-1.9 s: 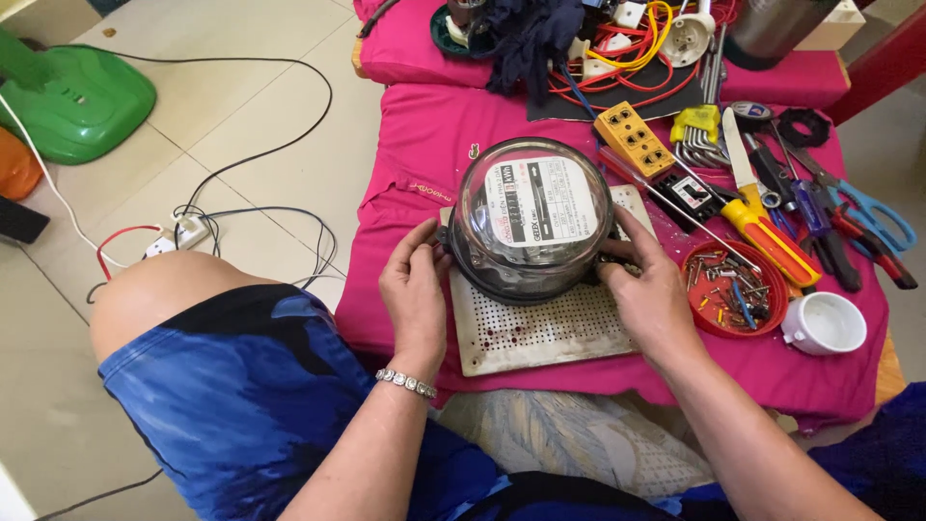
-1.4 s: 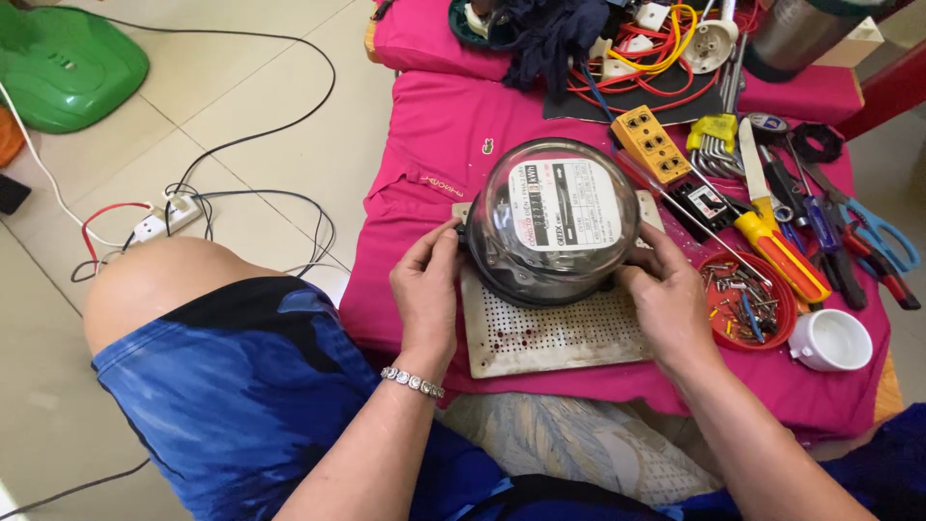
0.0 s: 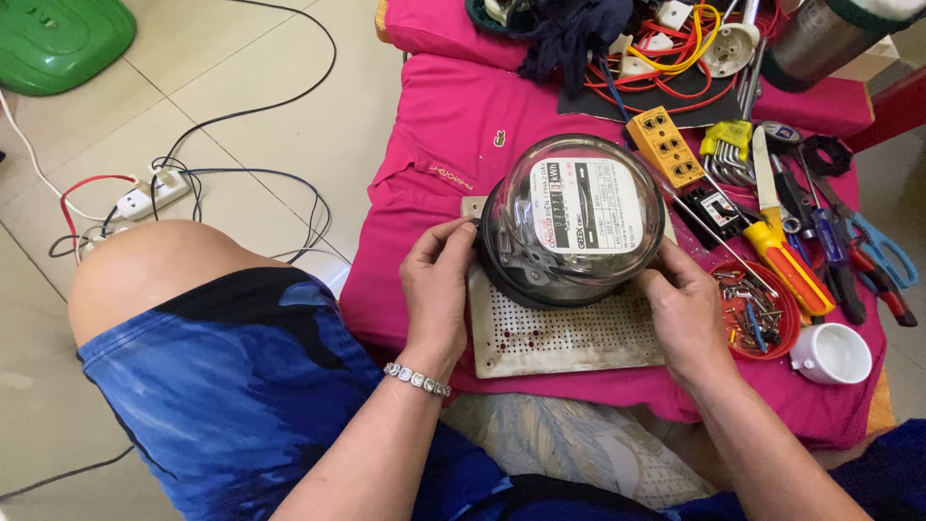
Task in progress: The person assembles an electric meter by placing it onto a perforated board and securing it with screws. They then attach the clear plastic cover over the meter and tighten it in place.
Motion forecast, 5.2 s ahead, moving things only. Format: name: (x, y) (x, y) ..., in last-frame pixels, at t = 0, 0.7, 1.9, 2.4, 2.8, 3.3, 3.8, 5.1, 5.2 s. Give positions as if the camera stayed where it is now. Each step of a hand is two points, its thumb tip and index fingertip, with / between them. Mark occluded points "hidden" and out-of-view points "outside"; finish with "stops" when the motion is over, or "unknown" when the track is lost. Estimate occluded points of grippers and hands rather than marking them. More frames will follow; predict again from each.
left hand: (470, 228)/(470, 221) (457, 225)/(468, 219) (477, 223)/(480, 211) (483, 215)/(484, 205) (477, 210)/(476, 199) (490, 215)/(493, 205) (480, 214)/(486, 205) stops
right hand: (637, 278)/(638, 228) (637, 276)/(647, 220) (650, 300)/(674, 223) (679, 291)/(702, 231) (668, 274)/(680, 221) (657, 264)/(662, 211) (648, 265)/(654, 210) (728, 261)/(721, 241) (744, 263)/(735, 257)

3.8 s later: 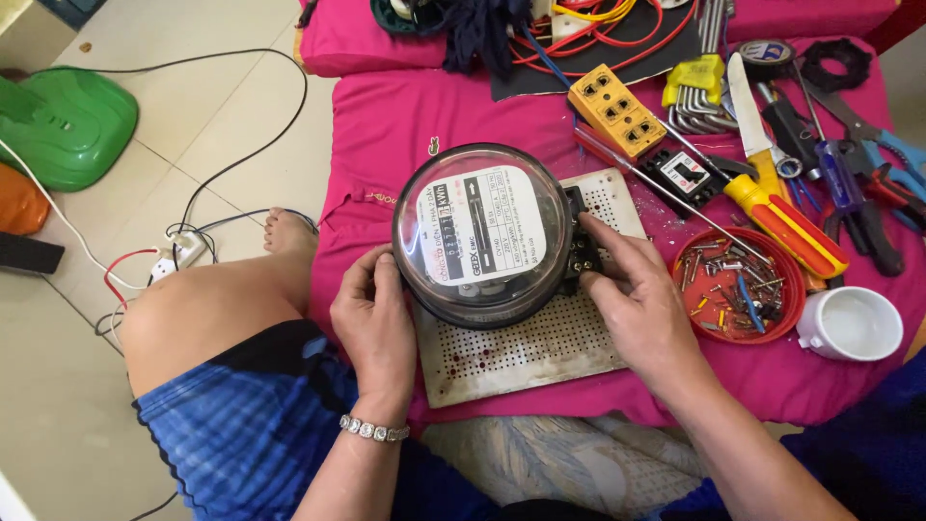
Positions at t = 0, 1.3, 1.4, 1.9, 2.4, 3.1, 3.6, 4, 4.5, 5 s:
right hand: (584, 280)/(582, 214) (680, 257)/(674, 231) (708, 250)/(700, 242) (686, 264)/(682, 252) (699, 276)/(708, 271) (703, 261)/(718, 256) (604, 207)/(601, 182) (583, 232)/(570, 213) (589, 229)/(582, 217) (586, 226)/(582, 217)

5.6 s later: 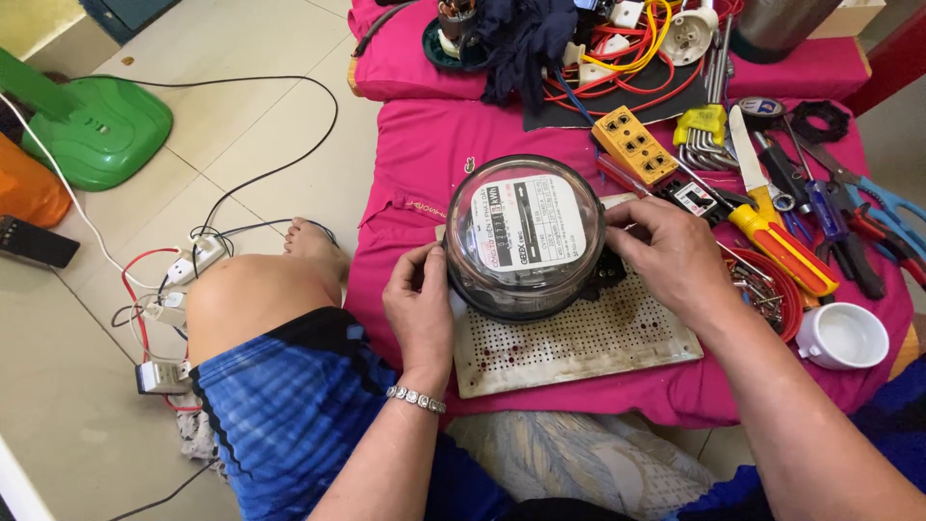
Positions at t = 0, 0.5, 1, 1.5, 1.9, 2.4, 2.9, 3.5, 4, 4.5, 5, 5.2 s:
left hand: (438, 253)/(440, 246) (439, 251)/(438, 242) (442, 252)/(439, 237) (440, 251)/(437, 234) (411, 250)/(426, 238) (419, 250)/(426, 238) (429, 251)/(432, 242) (414, 248)/(430, 216) (411, 247)/(435, 211) (437, 256)/(438, 238) stops
right hand: (608, 235)/(602, 225) (610, 239)/(606, 226) (611, 241)/(605, 224) (605, 233)/(605, 220) (613, 235)/(606, 219) (608, 235)/(599, 221) (609, 237)/(603, 218) (613, 205)/(601, 182) (562, 231)/(580, 175) (769, 232)/(771, 223) (719, 277)/(732, 272) (714, 275)/(730, 282)

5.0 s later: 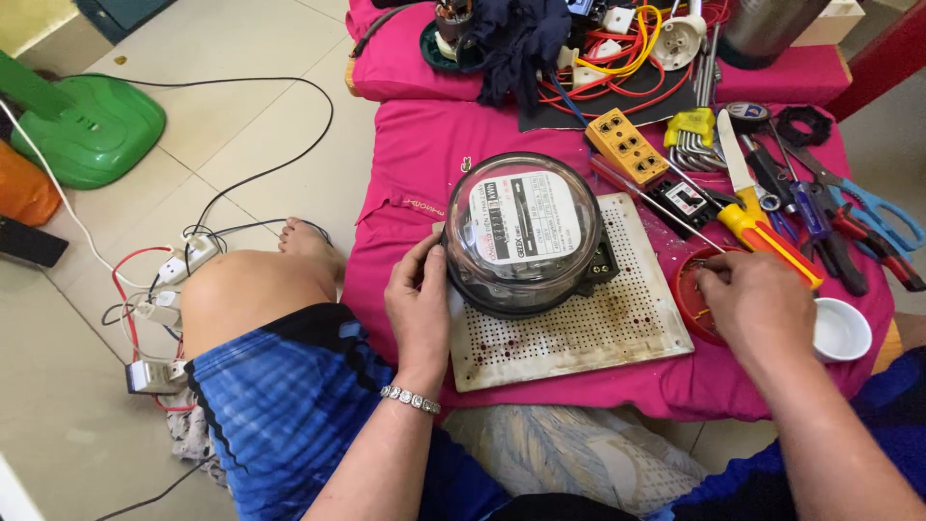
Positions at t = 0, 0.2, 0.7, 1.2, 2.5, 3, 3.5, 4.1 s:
small metal screw: hidden hidden hidden (530, 305) (429, 235) (442, 234) (440, 237) hidden
left hand: (438, 256)/(438, 239) (437, 255)/(438, 239) (413, 251)/(404, 230) (510, 315)/(509, 303) (416, 232)/(421, 220) (434, 239)/(434, 223) (430, 241)/(430, 226) (441, 246)/(439, 231)
right hand: (704, 275)/(715, 271) (699, 273)/(714, 280) (699, 261)/(706, 257) (558, 318)/(545, 304) (693, 266)/(692, 264) stops

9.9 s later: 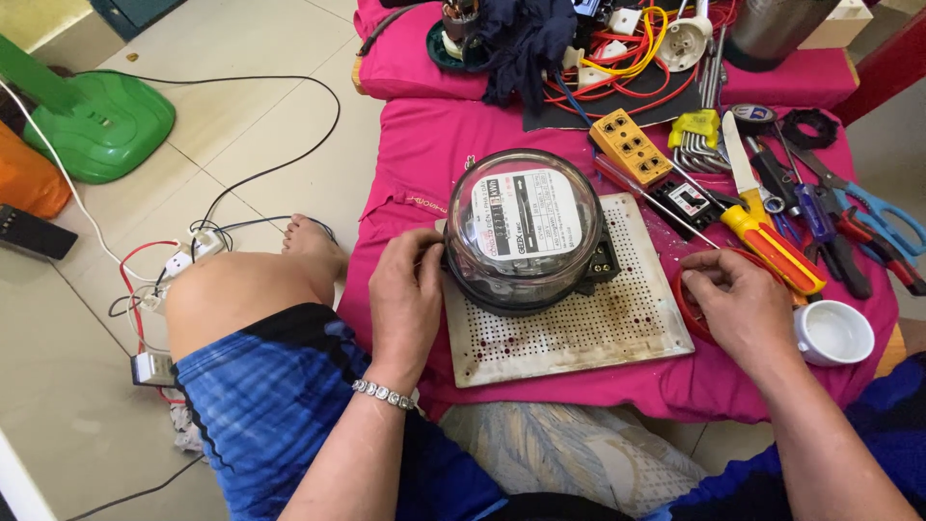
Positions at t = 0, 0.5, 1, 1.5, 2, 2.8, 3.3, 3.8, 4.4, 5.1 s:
left hand: (437, 253)/(437, 239) (442, 253)/(432, 227) (439, 252)/(437, 238) (443, 253)/(433, 228) (438, 254)/(441, 239) (439, 250)/(426, 231) (432, 249)/(434, 235) (437, 252)/(427, 236) (420, 251)/(418, 225) (435, 252)/(434, 240)
right hand: (692, 279)/(688, 272) (691, 277)/(688, 270) (692, 277)/(687, 270) (690, 277)/(686, 269) (694, 277)/(689, 270) (688, 276)/(685, 269) (687, 277)/(682, 267) (688, 277)/(684, 267) (689, 279)/(686, 272) (659, 245)/(656, 236)

